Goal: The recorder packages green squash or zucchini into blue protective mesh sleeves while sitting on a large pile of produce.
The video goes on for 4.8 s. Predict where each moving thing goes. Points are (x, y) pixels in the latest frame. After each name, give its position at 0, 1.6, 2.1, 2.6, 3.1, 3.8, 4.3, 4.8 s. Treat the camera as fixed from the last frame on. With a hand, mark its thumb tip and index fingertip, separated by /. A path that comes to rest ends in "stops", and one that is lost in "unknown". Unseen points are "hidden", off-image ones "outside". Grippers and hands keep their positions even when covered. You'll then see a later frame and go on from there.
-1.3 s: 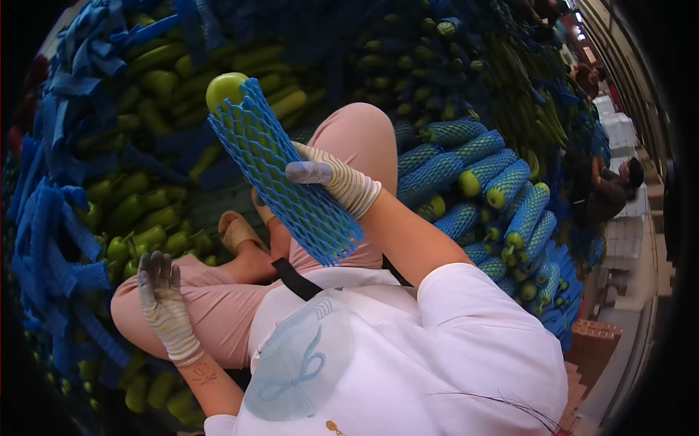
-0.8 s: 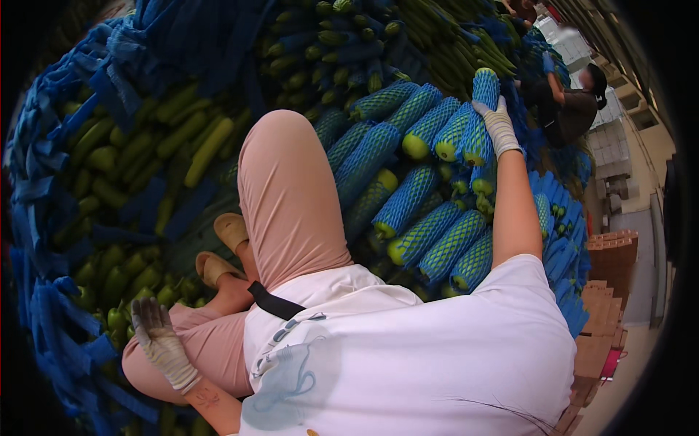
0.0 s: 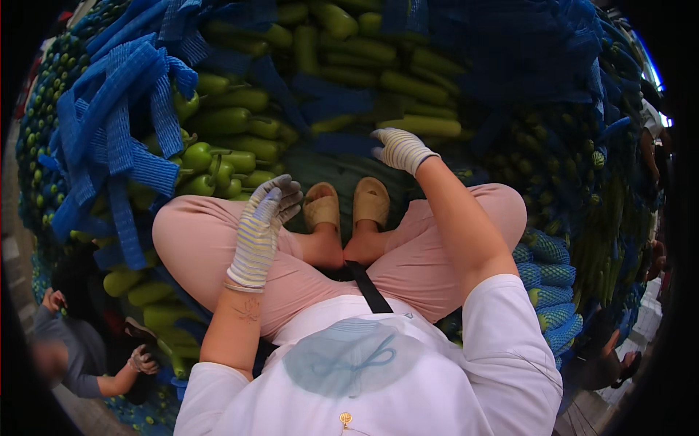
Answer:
blue mesh sleeve: (344, 144) (317, 219) (348, 193) (331, 198) (294, 193) (316, 225) (308, 207) (318, 201)
green squash: (333, 123) (333, 123) (333, 123) (333, 123) (333, 123) (341, 123) (338, 180) (326, 189)
left hand: (274, 192)/(285, 178) (290, 236)/(294, 215) (322, 224)/(328, 209) (337, 206)/(338, 178) (325, 169)/(317, 136) (348, 183)/(320, 163) (332, 179)/(322, 166) (350, 175)/(348, 169)
right hand: (376, 152)/(376, 136) (338, 212)/(330, 197) (328, 218)/(323, 210) (316, 257)/(307, 248) (314, 241)/(305, 241) (329, 119)/(337, 130) (337, 173)/(316, 179) (337, 156)/(342, 158)

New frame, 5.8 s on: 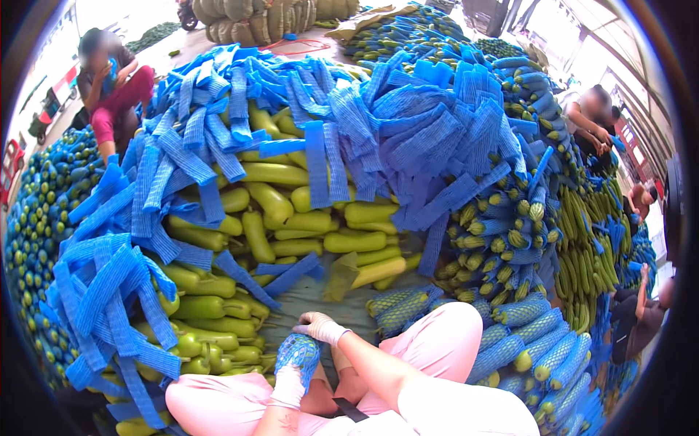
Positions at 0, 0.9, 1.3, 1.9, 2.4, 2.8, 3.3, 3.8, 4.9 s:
blue mesh sleeve: (298, 355) (327, 356) (365, 374) (497, 380) (492, 390) hidden hidden hidden hidden
green squash: (298, 355) (329, 360) (366, 377) (494, 382) (490, 391) hidden hidden hidden hidden
blue mesh sleeve: (293, 275) (293, 275) (293, 275) (293, 275) (293, 275) (293, 275) (286, 301) (307, 359) (320, 375)
blue mesh sleeve: (273, 268) (273, 268) (273, 268) (273, 268) (273, 268) (273, 268) (276, 301) (319, 381) (328, 398)
left hand: (311, 351)/(311, 349) (321, 361)/(324, 356) (263, 365)/(267, 353) (271, 363)/(276, 350) (291, 365)/(295, 355) (311, 367)/(312, 357) (306, 366)/(297, 352) (302, 364)/(303, 359) (297, 388)/(302, 383)
right hand: (293, 330)/(299, 326) (321, 329)/(314, 343) (385, 380)/(355, 340) (512, 365)/(514, 364) (499, 323)/(506, 305) (322, 285)/(319, 267) (306, 307)/(305, 298) (334, 364)/(322, 334) (336, 370)/(325, 360)

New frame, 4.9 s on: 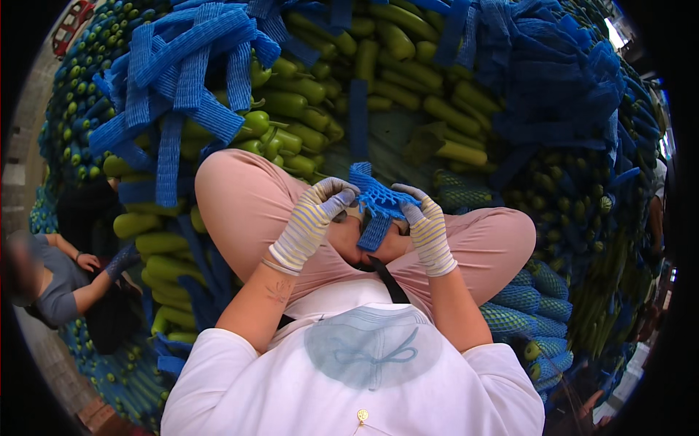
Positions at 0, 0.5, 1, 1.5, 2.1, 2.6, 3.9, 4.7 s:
blue mesh sleeve: (382, 197) (414, 196) (382, 181) (350, 166) (355, 197) (355, 207) (367, 165) (499, 345)
pale green squash: (460, 153) (460, 153) (460, 153) (460, 153) (449, 156) (411, 157) (369, 173) (494, 343)
left hand: (355, 198)/(361, 195) (381, 211)/(387, 198) (363, 191)/(369, 181) (363, 131)/(384, 122) (390, 153)/(388, 154) (400, 177)/(380, 153) (371, 181)/(361, 168) (334, 135)/(342, 128)
right hand: (397, 202)/(390, 188) (393, 205)/(393, 196) (381, 206)/(380, 194) (353, 236)/(344, 232) (436, 148)/(439, 154) (426, 149)/(408, 150) (382, 159)/(364, 166) (499, 363)/(517, 335)

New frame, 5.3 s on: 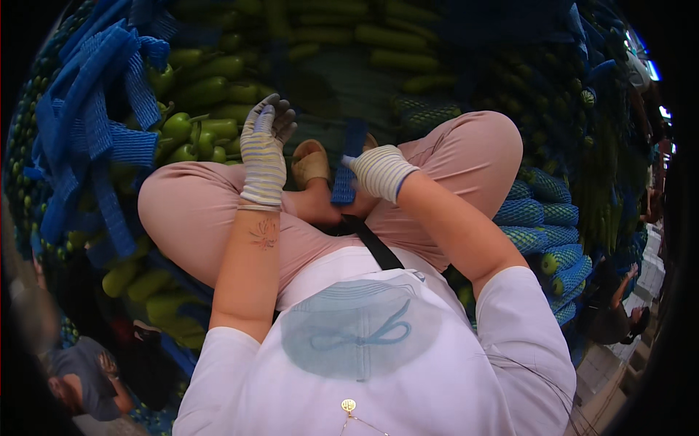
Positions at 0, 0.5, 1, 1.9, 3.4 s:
blue mesh sleeve: (349, 161) (331, 132) (328, 156) (306, 144) (316, 135)
left hand: (267, 108)/(271, 98) (331, 144)/(320, 126) (334, 169)/(323, 149) (328, 155)/(320, 145) (328, 140)/(326, 122)
right hand: (358, 181)/(353, 164) (339, 128)/(337, 126) (342, 130)/(337, 126) (324, 159)/(318, 130) (304, 186)/(297, 182)

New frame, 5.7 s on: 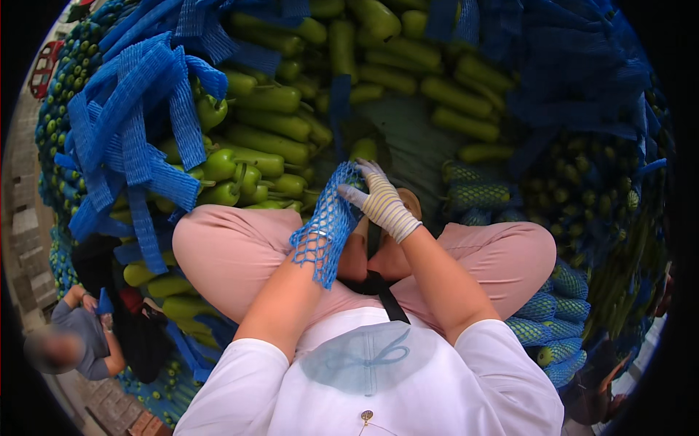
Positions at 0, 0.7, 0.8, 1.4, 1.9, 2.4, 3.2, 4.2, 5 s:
blue mesh sleeve: (329, 221) (358, 166) (357, 169) (517, 262) (514, 361) hidden hidden hidden hidden
green squash: (362, 161) (359, 168) (359, 171) (530, 294) (511, 366) (496, 369) hidden hidden hidden
blue mesh sleeve: (339, 111) (339, 111) (339, 111) hidden hidden hidden (344, 110) (339, 174) (356, 200)
left hand: (371, 186)/(367, 173) (345, 169)/(351, 158) (345, 172)/(350, 160) (264, 186)/(291, 161) (279, 180)/(301, 156) (320, 192)/(332, 178) (342, 202)/(348, 190) (310, 183)/(311, 167) (358, 259)/(367, 236)
right hand: (349, 185)/(354, 165) (375, 133)/(382, 135) (379, 136)/(386, 141) (560, 263)/(530, 214) (517, 375)/(532, 351) (467, 217)/(463, 193) (344, 117)/(349, 93) (340, 194)/(343, 183) (370, 219)/(366, 207)

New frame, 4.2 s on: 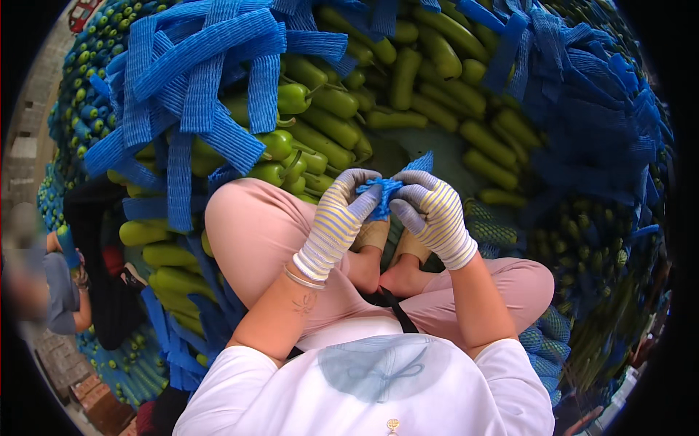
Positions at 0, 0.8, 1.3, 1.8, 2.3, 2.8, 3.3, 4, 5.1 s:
blue mesh sleeve: (393, 185) (406, 219) (409, 235) (363, 229) (305, 229) (303, 223) (295, 224) (367, 237) (397, 194)
green squash: (286, 98) (286, 98) (286, 98) (286, 98) (286, 98) (294, 99) (287, 71) (419, 184) (405, 195)
left hand: (373, 186)/(372, 172) (404, 263)/(418, 243) (385, 226)/(397, 208) (378, 232)/(392, 192) (300, 143)/(321, 120) (326, 161)/(342, 144) (324, 188)/(338, 171) (416, 210)/(416, 204) (405, 201)/(407, 192)
right hand: (398, 202)/(401, 193) (416, 231)/(415, 219) (410, 254)/(410, 244) (356, 301)/(350, 292) (338, 116)/(338, 118) (290, 96)/(311, 92) (349, 56)/(374, 36) (400, 194)/(415, 177) (415, 163)/(414, 165)

